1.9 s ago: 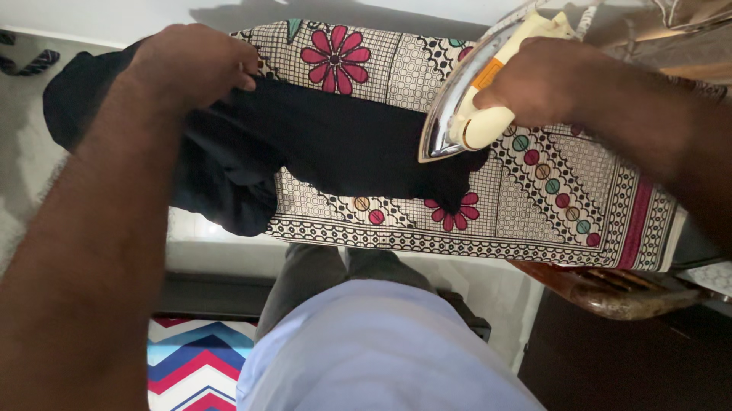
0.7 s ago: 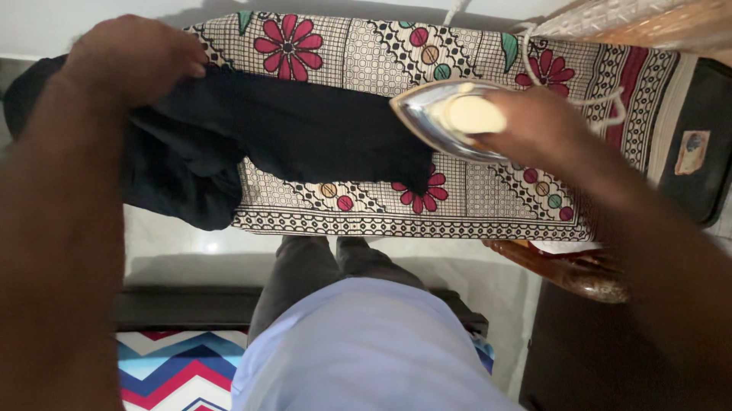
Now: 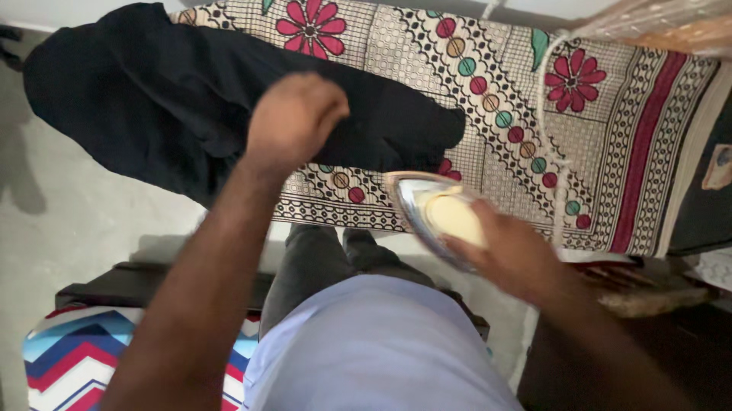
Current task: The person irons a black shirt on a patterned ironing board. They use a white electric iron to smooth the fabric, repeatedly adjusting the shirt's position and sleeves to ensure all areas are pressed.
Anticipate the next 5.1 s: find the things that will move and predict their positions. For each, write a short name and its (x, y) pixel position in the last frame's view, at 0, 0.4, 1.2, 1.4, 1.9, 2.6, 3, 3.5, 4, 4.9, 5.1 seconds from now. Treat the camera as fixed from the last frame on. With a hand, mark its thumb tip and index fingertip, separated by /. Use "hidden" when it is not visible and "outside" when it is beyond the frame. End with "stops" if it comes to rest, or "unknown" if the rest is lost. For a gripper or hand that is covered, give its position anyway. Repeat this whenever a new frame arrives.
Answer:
black shirt: (217, 100) (217, 100) (219, 115) (229, 116) (123, 116) (138, 144) (116, 112) hidden (193, 124) hidden outside
white electric iron: (446, 219) (421, 218) (411, 214) (444, 213) (547, 232) (514, 218) stops
left hand: (345, 109)/(338, 104) (329, 123)/(326, 115) (317, 182)/(322, 163) (318, 179)/(323, 163) (238, 111)/(233, 100) (197, 110)/(201, 74) (111, 25)/(115, 17) unknown
right hand: (449, 238)/(470, 205) (409, 222)/(432, 206) (412, 228)/(439, 201) (443, 222)/(470, 204) (537, 173)/(599, 146) (333, 123)/(340, 115) (416, 117)/(435, 99) outside (436, 197)/(428, 185) outside outside

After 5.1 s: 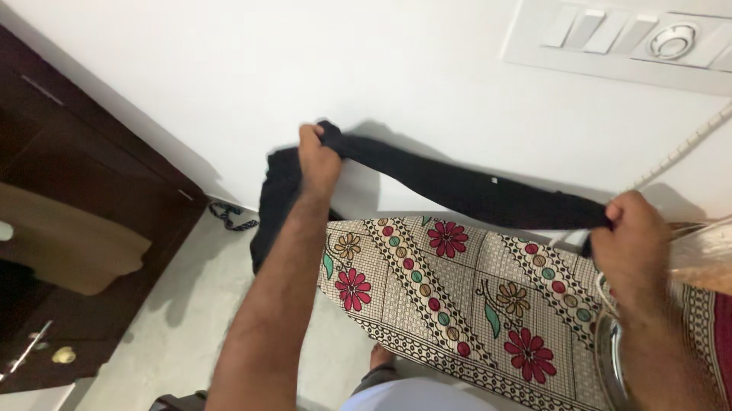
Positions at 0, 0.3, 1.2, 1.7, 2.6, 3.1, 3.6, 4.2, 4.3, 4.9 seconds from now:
black shirt: (343, 151) (362, 131) (408, 292) (420, 312) (403, 306) (396, 244) (399, 271) (416, 273) (411, 273) (398, 280)
white electric iron: (610, 354) (610, 354) (610, 354) outside outside stops
left hand: (329, 128)/(321, 131) (325, 93)/(315, 91) (361, 297)/(373, 275) (455, 295)/(458, 277) (386, 273)/(398, 261) (320, 220)/(304, 213) (427, 233)/(420, 231) (387, 311)/(398, 295) (376, 300)/(387, 289) (342, 309)/(350, 300)
right hand: (598, 225)/(605, 221) (594, 233)/(604, 228) (577, 408)/(594, 400) (699, 375)/(719, 391) (542, 367)/(556, 359) (587, 329)/(602, 331) (650, 368)/(657, 361) outside/(647, 399) outside outside

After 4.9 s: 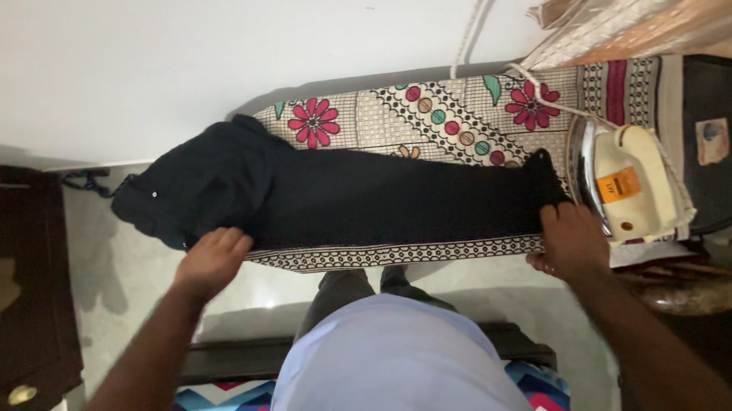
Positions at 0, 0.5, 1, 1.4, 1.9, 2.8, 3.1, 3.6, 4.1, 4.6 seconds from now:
black shirt: (292, 194) (293, 201) (291, 189) (281, 184) (281, 184) (325, 180) (327, 181) (331, 181) (328, 176) (336, 169)
left hand: (242, 256)/(247, 242) (312, 166)/(313, 137) (315, 133)/(303, 115) (370, 201)/(361, 156) (437, 192)/(427, 149) (537, 172)/(531, 154) (531, 166)/(525, 151) (533, 171)/(531, 162) (528, 164)/(524, 153) (539, 165)/(539, 151)
right hand: (533, 260)/(550, 221) (453, 212)/(450, 176) (373, 216)/(382, 167) (400, 207)/(410, 159) (504, 180)/(523, 149) (531, 202)/(543, 195) (531, 203)/(542, 198) (539, 197)/(549, 191) (542, 166)/(548, 146) (556, 162)/(561, 144)

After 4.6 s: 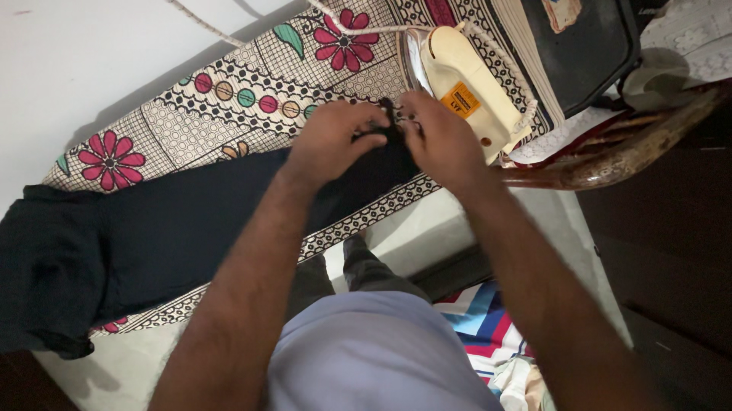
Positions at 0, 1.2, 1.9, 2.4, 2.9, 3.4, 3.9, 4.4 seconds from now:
black shirt: (143, 245) (150, 249) (133, 252) (124, 263) (125, 261) stops
white electric iron: (464, 94) (464, 94) (464, 94) (464, 94) (464, 94) (464, 94) (464, 94) (439, 113)
left hand: (385, 143)/(380, 125) (378, 139)/(375, 122) (383, 135)/(379, 126) (384, 132)/(377, 124) (378, 120)/(370, 113) (388, 115)/(372, 103) (390, 115)/(369, 87) (403, 172)/(389, 118)
right hand: (408, 127)/(406, 104) (404, 129)/(409, 128) (393, 140)/(395, 121) (391, 164)/(396, 151) (356, 207)/(368, 167) (356, 205)/(370, 166) (360, 208)/(372, 167) (439, 94)/(474, 68)

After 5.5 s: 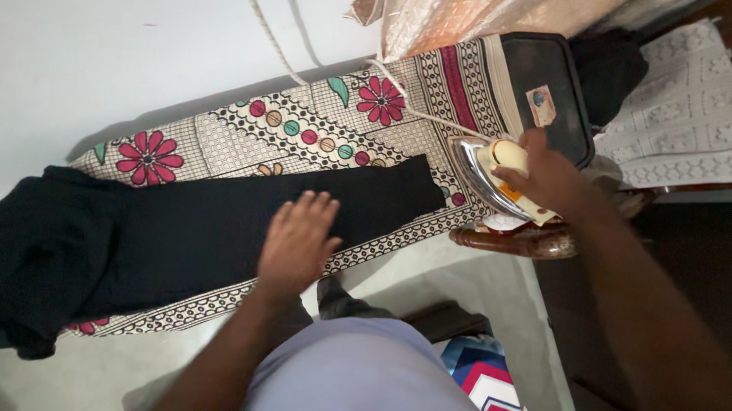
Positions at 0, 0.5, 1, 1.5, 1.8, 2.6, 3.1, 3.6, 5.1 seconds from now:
black shirt: (160, 242) (160, 242) (160, 242) (173, 250) (161, 250) (146, 254) stops
white electric iron: (506, 179) (507, 182) (492, 174) (493, 169) (491, 167) (496, 172) (456, 208) (277, 272) (117, 382)
left hand: (339, 240)/(331, 200) (427, 217)/(415, 197) (429, 214)/(425, 203) (428, 204)/(444, 201) (434, 205)/(433, 200) (423, 227)/(419, 181) (289, 236)/(265, 195) (191, 244)/(163, 209) (94, 395)/(93, 388)
right hand: (497, 173)/(521, 144) (495, 167)/(521, 159) (476, 156)/(502, 149) (474, 153)/(502, 141) (472, 146)/(502, 138) (483, 150)/(490, 148) (457, 193)/(472, 182) (293, 270)/(309, 235) (167, 362)/(173, 321)

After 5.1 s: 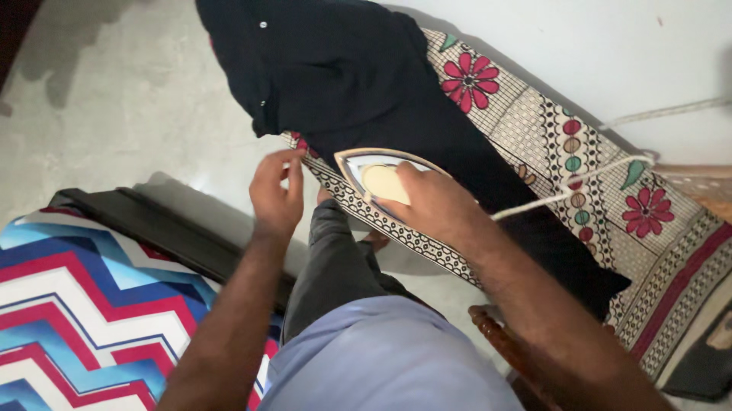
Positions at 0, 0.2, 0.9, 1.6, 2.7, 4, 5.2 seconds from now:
black shirt: (377, 103) (377, 103) (379, 114) (371, 124) stops
white electric iron: (395, 186) (409, 201) (377, 191) (466, 154) (450, 135) (380, 166) (467, 133)
left hand: (299, 160)/(301, 154) (302, 147)/(301, 164) (311, 162)/(312, 171) (372, 233)/(373, 196) (322, 206)/(324, 180) (258, 183)/(260, 157) (360, 214)/(355, 175)
right hand: (381, 201)/(402, 179) (402, 219)/(420, 196) (372, 211)/(392, 190) (468, 168)/(482, 136) (462, 154)/(468, 123) (381, 186)/(387, 156) (467, 153)/(486, 126)

